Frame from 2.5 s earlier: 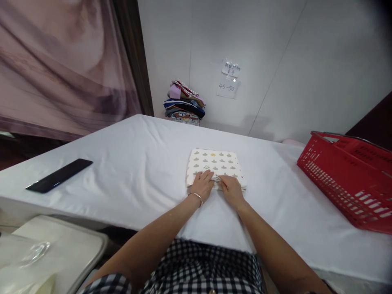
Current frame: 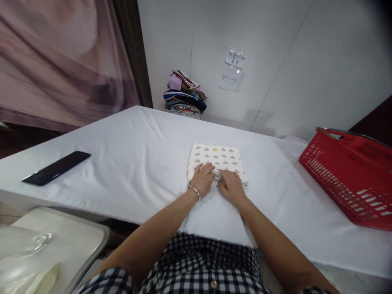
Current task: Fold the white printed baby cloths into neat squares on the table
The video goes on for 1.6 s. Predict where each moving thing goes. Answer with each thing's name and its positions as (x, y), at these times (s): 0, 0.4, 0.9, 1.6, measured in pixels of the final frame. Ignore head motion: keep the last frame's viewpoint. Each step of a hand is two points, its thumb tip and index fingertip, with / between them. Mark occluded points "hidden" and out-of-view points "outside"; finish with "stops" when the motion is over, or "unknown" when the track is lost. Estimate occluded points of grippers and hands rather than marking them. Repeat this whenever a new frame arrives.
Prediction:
right hand: (221, 182)/(218, 171) (220, 181)/(218, 169) (223, 180)/(217, 173) (213, 162)/(212, 154)

